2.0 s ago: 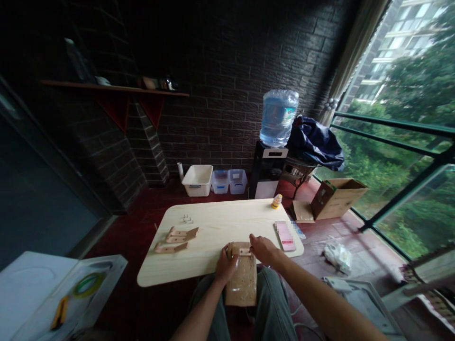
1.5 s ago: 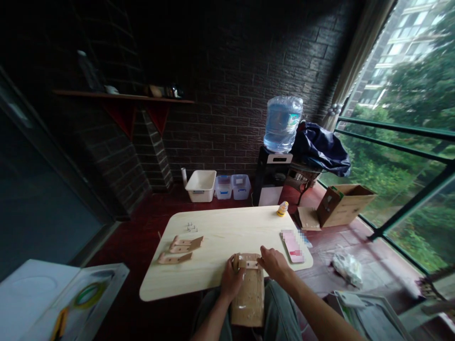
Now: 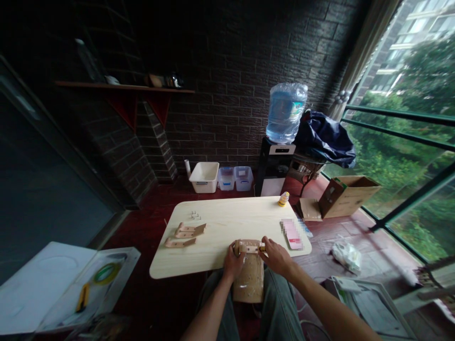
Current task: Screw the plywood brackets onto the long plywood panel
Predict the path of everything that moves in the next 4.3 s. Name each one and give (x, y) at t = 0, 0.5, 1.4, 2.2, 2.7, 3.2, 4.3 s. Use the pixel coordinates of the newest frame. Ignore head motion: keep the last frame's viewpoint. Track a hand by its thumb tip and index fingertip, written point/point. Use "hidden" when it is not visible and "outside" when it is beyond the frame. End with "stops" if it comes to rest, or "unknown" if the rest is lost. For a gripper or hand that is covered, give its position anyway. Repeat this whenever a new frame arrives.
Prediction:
yellow and black screwdriver: (262, 248) (262, 248) (261, 248) (257, 255) (256, 250) (252, 248) (262, 252)
right hand: (262, 251)/(262, 245) (263, 251)/(262, 246) (263, 253)/(262, 250) (256, 258)/(255, 256) (259, 258)/(252, 254) (256, 255)/(250, 252) (267, 257)/(261, 253)

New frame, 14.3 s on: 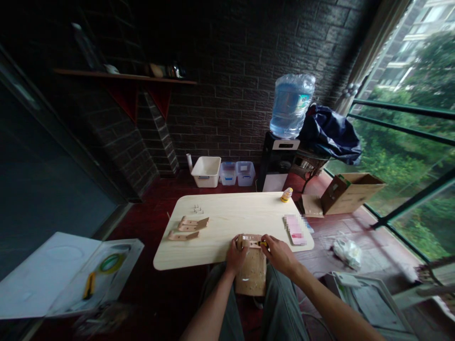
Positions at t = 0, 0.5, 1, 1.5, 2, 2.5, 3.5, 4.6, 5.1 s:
right hand: (263, 246)/(262, 243) (260, 247)/(258, 244) (261, 249)/(255, 247) (255, 244)/(256, 242) (262, 249)/(260, 245) (273, 247)/(269, 244) (275, 261)/(263, 255) (265, 247)/(265, 241) (265, 248)/(264, 242)

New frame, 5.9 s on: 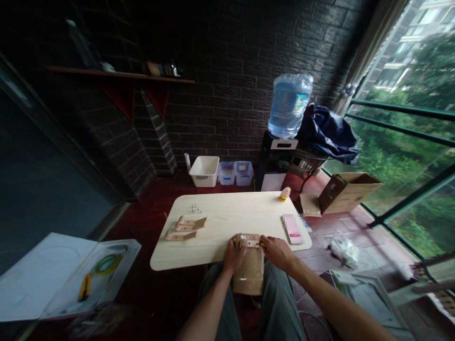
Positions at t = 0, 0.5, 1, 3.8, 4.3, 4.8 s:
long plywood panel: (249, 268) (249, 268) (251, 260) (244, 233) stops
bent plywood bracket: (252, 243) (253, 244) (258, 237) (259, 226) (257, 223) (255, 220)
yellow and black screwdriver: (262, 244) (273, 245) (287, 264) (279, 239) (275, 235) (271, 231)
left hand: (244, 244)/(238, 236) (244, 243)/(238, 236) (248, 235)/(244, 230) (237, 212)/(237, 206) (186, 212)/(183, 213) (176, 235)/(172, 233)
right hand: (263, 247)/(261, 244) (269, 243)/(270, 245) (293, 268)/(287, 266) (272, 237)/(272, 242) unknown

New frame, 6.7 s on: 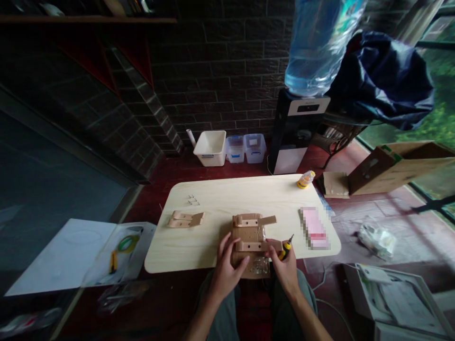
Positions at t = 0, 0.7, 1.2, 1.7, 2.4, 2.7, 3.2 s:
long plywood panel: (250, 247) (249, 240) stops
bent plywood bracket: (255, 246) (256, 240) (256, 238) (257, 234) stops
yellow and black screwdriver: (286, 248) (285, 242) (283, 239) stops
left hand: (243, 257)/(238, 239) (239, 243)/(237, 230) (237, 241)/(238, 232) (239, 237)/(239, 228) stops
right hand: (271, 246)/(273, 242) (271, 243)/(275, 236) (269, 240)/(276, 240) (270, 235)/(279, 239) stops

